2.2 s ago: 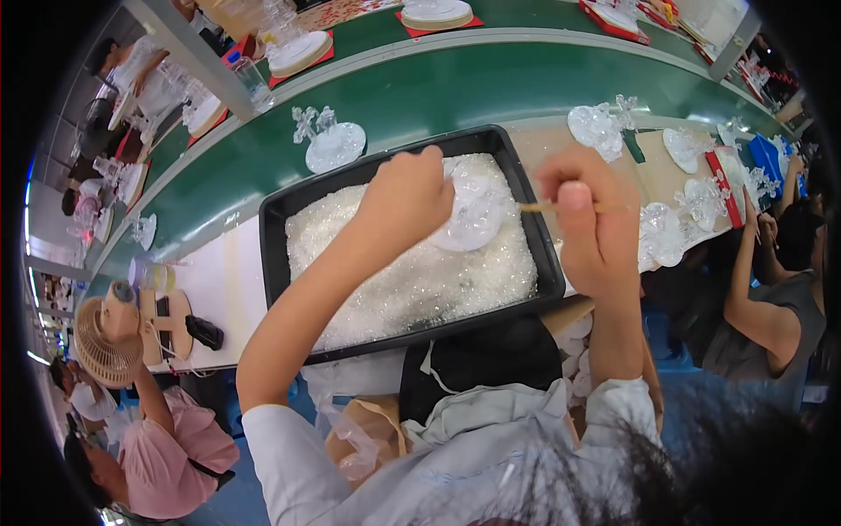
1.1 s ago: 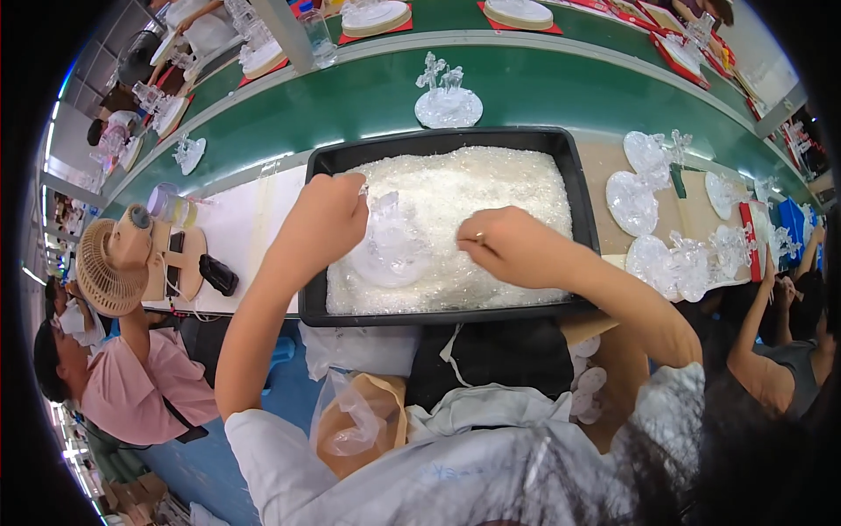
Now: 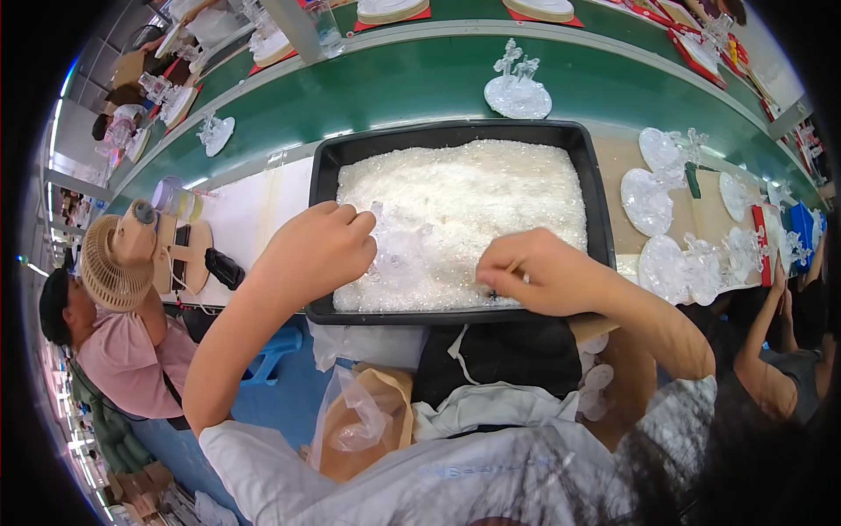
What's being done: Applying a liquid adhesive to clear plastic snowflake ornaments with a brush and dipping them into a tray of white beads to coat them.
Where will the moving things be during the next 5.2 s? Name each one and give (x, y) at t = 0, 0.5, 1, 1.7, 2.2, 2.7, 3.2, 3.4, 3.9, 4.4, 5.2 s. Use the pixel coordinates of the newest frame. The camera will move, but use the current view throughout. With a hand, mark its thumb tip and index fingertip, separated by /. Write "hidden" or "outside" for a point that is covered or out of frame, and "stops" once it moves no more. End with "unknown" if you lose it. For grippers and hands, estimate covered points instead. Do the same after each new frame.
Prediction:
clear plastic ornament on round white base: (392, 247) (423, 251) (436, 255) (431, 237) (415, 224) (421, 207) (424, 203) (421, 206) (427, 203) (411, 185) (387, 152)
small wooden brush with gold ferrule: (510, 270) (493, 275) (493, 271) (507, 256) (566, 245) hidden hidden hidden hidden hidden hidden
left hand: (349, 253)/(342, 250) (403, 278)/(379, 267) (429, 250)/(405, 252) (405, 252)/(447, 231) (377, 204)/(372, 204) (366, 236)/(379, 218) (373, 232)/(380, 217) (372, 240)/(385, 224) (374, 239)/(381, 225) (362, 226)/(364, 214) (335, 181)/(325, 166)
right hand: (488, 279)/(487, 280) (468, 287)/(467, 291) (477, 282)/(469, 284) (495, 260)/(496, 260) (575, 230)/(553, 243) (483, 162)/(456, 139) (486, 169)/(457, 162) (465, 180)/(430, 142) (470, 188)/(431, 154) (496, 126)/(468, 72) (511, 45)/(481, 25)

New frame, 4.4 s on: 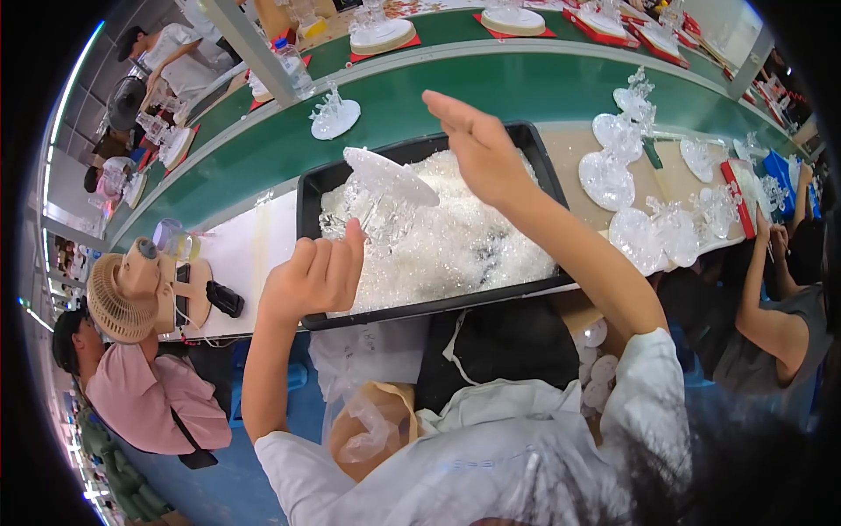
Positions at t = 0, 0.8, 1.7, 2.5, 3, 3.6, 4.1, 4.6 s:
clear plastic ornament on round white base: (384, 195) (361, 170) (358, 198) (384, 200) (380, 200) (366, 192) (378, 191) (381, 188)
clear plastic ornament on round white base: (335, 116) (335, 116) (415, 77) (475, 167) (503, 197) stops
small wooden brush with gold ferrule: hidden hidden (480, 48) (512, 148) (539, 188) (438, 278) (443, 289) (448, 278)
left hand: (347, 234)/(347, 224) (321, 198)/(311, 186) (337, 146)/(320, 167) (338, 138)/(340, 154) (349, 161)/(358, 144) (354, 171)/(359, 158) (352, 178)/(359, 163) (344, 181)/(353, 167)
right hand: (449, 136)/(420, 95) (455, 67)/(429, 54) (449, 66)/(446, 65) (511, 157)/(508, 148) (579, 176)/(561, 153) (439, 296)/(441, 284) (454, 307)/(446, 283) (441, 298)/(449, 280)

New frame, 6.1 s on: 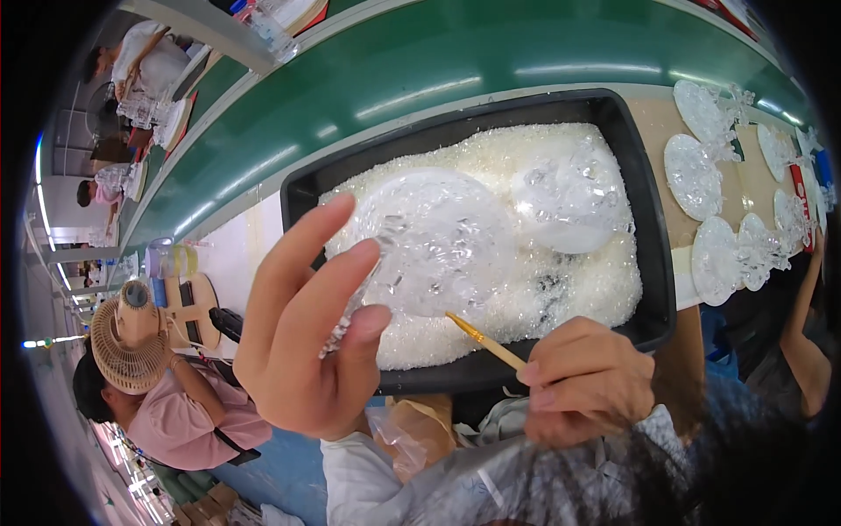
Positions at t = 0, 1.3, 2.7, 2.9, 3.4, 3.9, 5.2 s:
clear plastic ornament on round white base: (420, 247) (443, 292) (435, 303) (433, 308) (427, 311) stops
small wooden brush with gold ferrule: (523, 368) (489, 383) (481, 381) (489, 378) (483, 391) (515, 383) (534, 381)
left hand: (389, 296)/(361, 241) (394, 331)/(354, 264) (386, 282)/(365, 270) (389, 280)/(369, 268) (363, 272)/(341, 259) (383, 283)/(364, 257) (374, 289)/(357, 270)
right hand: (527, 396)/(539, 388) (470, 399)/(474, 387) (466, 395)/(468, 391) (473, 384)/(475, 379) (466, 402)/(466, 394) (487, 386)/(494, 381) (502, 386)/(516, 381)

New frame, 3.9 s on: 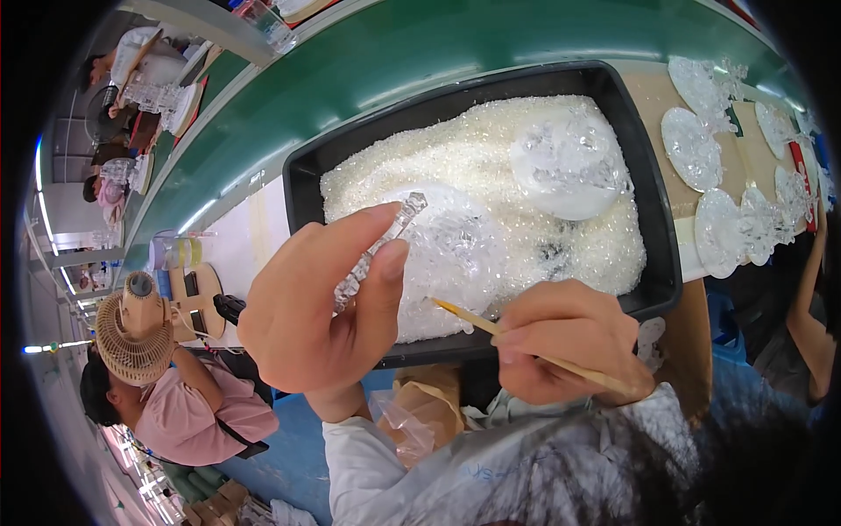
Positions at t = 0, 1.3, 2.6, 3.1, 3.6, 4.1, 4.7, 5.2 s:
clear plastic ornament on round white base: (431, 256) (428, 259) (426, 254) (426, 258) (428, 264) (428, 265) (423, 272) (418, 278)
small wooden brush with gold ferrule: (526, 343) (545, 340) (534, 348) (530, 341) (528, 341) (508, 336) (508, 326) (499, 324)
left hand: (387, 227)/(369, 201) (378, 237)/(361, 214) (362, 255)/(337, 220) (364, 259)/(338, 222) (370, 248)/(345, 224) (378, 247)/(358, 221) (372, 232)/(345, 208) (356, 227)/(331, 202)
right hand: (497, 348)/(505, 339) (513, 348)/(528, 339) (498, 366)/(518, 350) (509, 355)/(518, 349) (493, 348)/(502, 336) (487, 349)/(490, 329) (490, 348)/(488, 329) (487, 329)/(484, 320)

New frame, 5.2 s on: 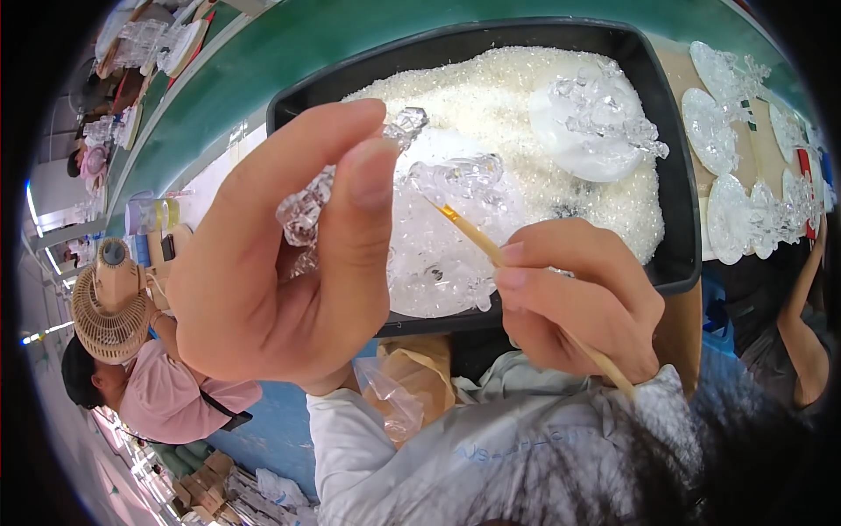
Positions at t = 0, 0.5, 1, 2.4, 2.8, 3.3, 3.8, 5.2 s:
clear plastic ornament on round white base: (440, 221) (425, 227) (416, 235) (446, 221) (471, 265) (450, 278) (443, 276) (456, 239)
small wooden brush with gold ferrule: (526, 287) (559, 299) (555, 288) (650, 288) (632, 299) (614, 309) (602, 303) (610, 293)
left hand: (364, 148)/(329, 121) (342, 131)/(338, 96) (305, 96)/(296, 77) (434, 323)/(389, 268) (468, 424)/(424, 361) (432, 461)/(399, 396) (352, 476)/(307, 403) (352, 322)/(324, 275)
right hand: (507, 293)/(513, 280) (532, 306)/(552, 297) (539, 277)/(549, 269) (665, 322)/(684, 317) (613, 358)/(635, 328) (592, 346)/(616, 325) (583, 348)/(607, 315) (574, 342)/(614, 308)

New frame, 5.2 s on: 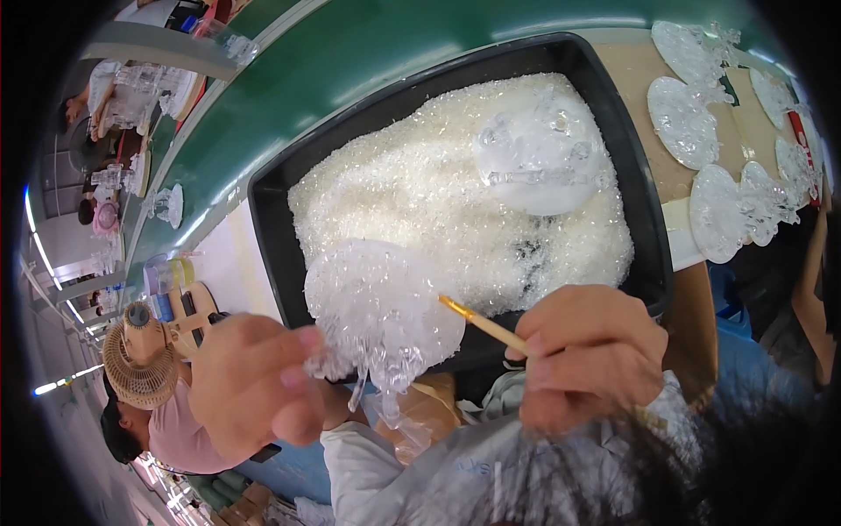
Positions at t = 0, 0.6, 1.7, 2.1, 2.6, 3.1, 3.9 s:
clear plastic ornament on round white base: (381, 322) (342, 309) (348, 310) (354, 309) (356, 311) (355, 324) (360, 358)
small wooden brush with gold ferrule: (536, 352) (501, 385) (503, 389) (522, 394) (520, 391) (532, 390) (539, 384)
left hand: (298, 402)/(285, 362) (235, 297)/(246, 287) (244, 293)/(249, 285) (187, 313)/(220, 296) (194, 384)/(209, 341) (222, 452)/(211, 391) (267, 457)/(259, 407)
right hand: (502, 399)/(537, 370) (484, 425)/(500, 410) (489, 415)/(504, 405) (511, 437)/(532, 421) (513, 424)/(528, 416) (522, 429)/(541, 415) (518, 422)/(532, 400)

